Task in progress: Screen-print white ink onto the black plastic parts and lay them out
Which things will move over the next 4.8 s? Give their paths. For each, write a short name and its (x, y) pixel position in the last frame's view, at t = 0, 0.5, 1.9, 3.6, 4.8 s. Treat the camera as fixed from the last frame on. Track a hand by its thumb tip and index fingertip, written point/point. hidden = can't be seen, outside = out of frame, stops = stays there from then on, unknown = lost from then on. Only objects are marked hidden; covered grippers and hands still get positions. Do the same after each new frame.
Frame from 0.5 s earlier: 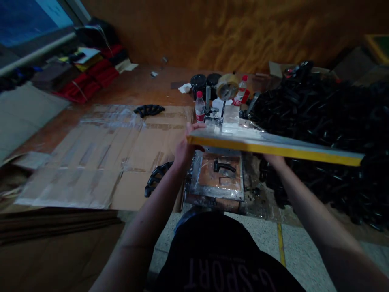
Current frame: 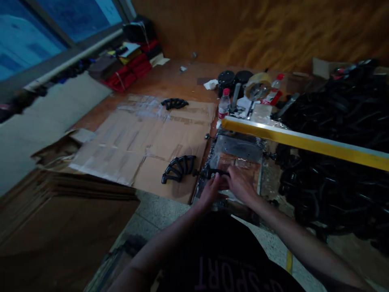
aluminium printing screen frame: (292, 138) (292, 138) (292, 138) (292, 138) (283, 140)
black plastic handle part: (191, 162) (188, 159) (185, 155) (180, 114) (180, 114)
black plastic handle part: (184, 163) (179, 162) (174, 152) (175, 114) (175, 114)
black plastic handle part: (178, 165) (171, 165) (164, 153) (169, 114) (169, 114)
black plastic handle part: (173, 170) (164, 171) (158, 155) (164, 114) (164, 114)
black plastic handle part: (169, 178) (162, 178) (154, 159) (159, 114) (159, 114)
black plastic handle part: (215, 172) (161, 188) (150, 162) (156, 115) (156, 115)
left hand: (219, 174)/(225, 180) (170, 183)/(178, 188) (178, 166)/(176, 162) (171, 150)/(169, 150) (211, 128)/(212, 126)
right hand: (225, 174)/(226, 174) (182, 172)/(184, 169) (178, 162)/(182, 161) unknown

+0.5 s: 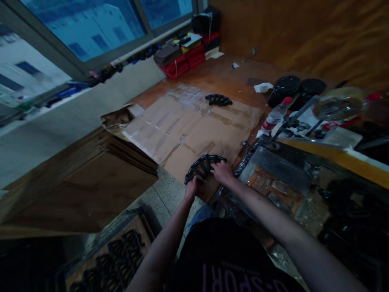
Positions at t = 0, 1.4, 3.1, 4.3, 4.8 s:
aluminium printing screen frame: (337, 146) (337, 146) (337, 146) (347, 178) (285, 200)
black plastic handle part: (220, 161) (217, 155) (224, 113) stops
black plastic handle part: (212, 161) (209, 150) (219, 111) stops
black plastic handle part: (205, 161) (201, 148) (212, 110) stops
black plastic handle part: (198, 165) (194, 148) (207, 109) stops
black plastic handle part: (193, 171) (189, 150) (203, 108) stops
black plastic handle part: (188, 178) (185, 152) (200, 107) stops
left hand: (195, 177)/(201, 185) (208, 163)/(206, 158) (206, 146)/(202, 145) (271, 142)/(268, 139) (261, 180)/(260, 173)
right hand: (211, 171)/(212, 168) (209, 159)/(213, 160) unknown

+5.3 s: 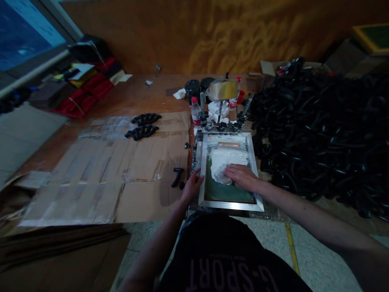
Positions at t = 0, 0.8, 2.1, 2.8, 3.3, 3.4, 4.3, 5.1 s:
aluminium printing screen frame: (230, 171) (234, 169) (250, 136) (230, 170) (230, 170) (230, 169) (256, 136) (243, 138)
small clear squeegee: (225, 176) (225, 140) (225, 140) (225, 140) (223, 177) (223, 170) (227, 117) (227, 117)
black plastic handle part: hidden hidden (242, 163) hidden hidden hidden (224, 170) hidden
left hand: (203, 176)/(201, 170) (198, 167)/(201, 164) (179, 164)/(178, 166) (204, 176)/(199, 167) (204, 177)/(201, 169) (204, 177)/(201, 169) (189, 134)/(199, 132) unknown
right hand: (231, 176)/(226, 176) (241, 134)/(240, 125) (246, 164)/(244, 161) (246, 147)/(247, 136) (229, 180)/(225, 181) (227, 174)/(224, 175) (242, 155)/(244, 158) (285, 178)/(278, 172)

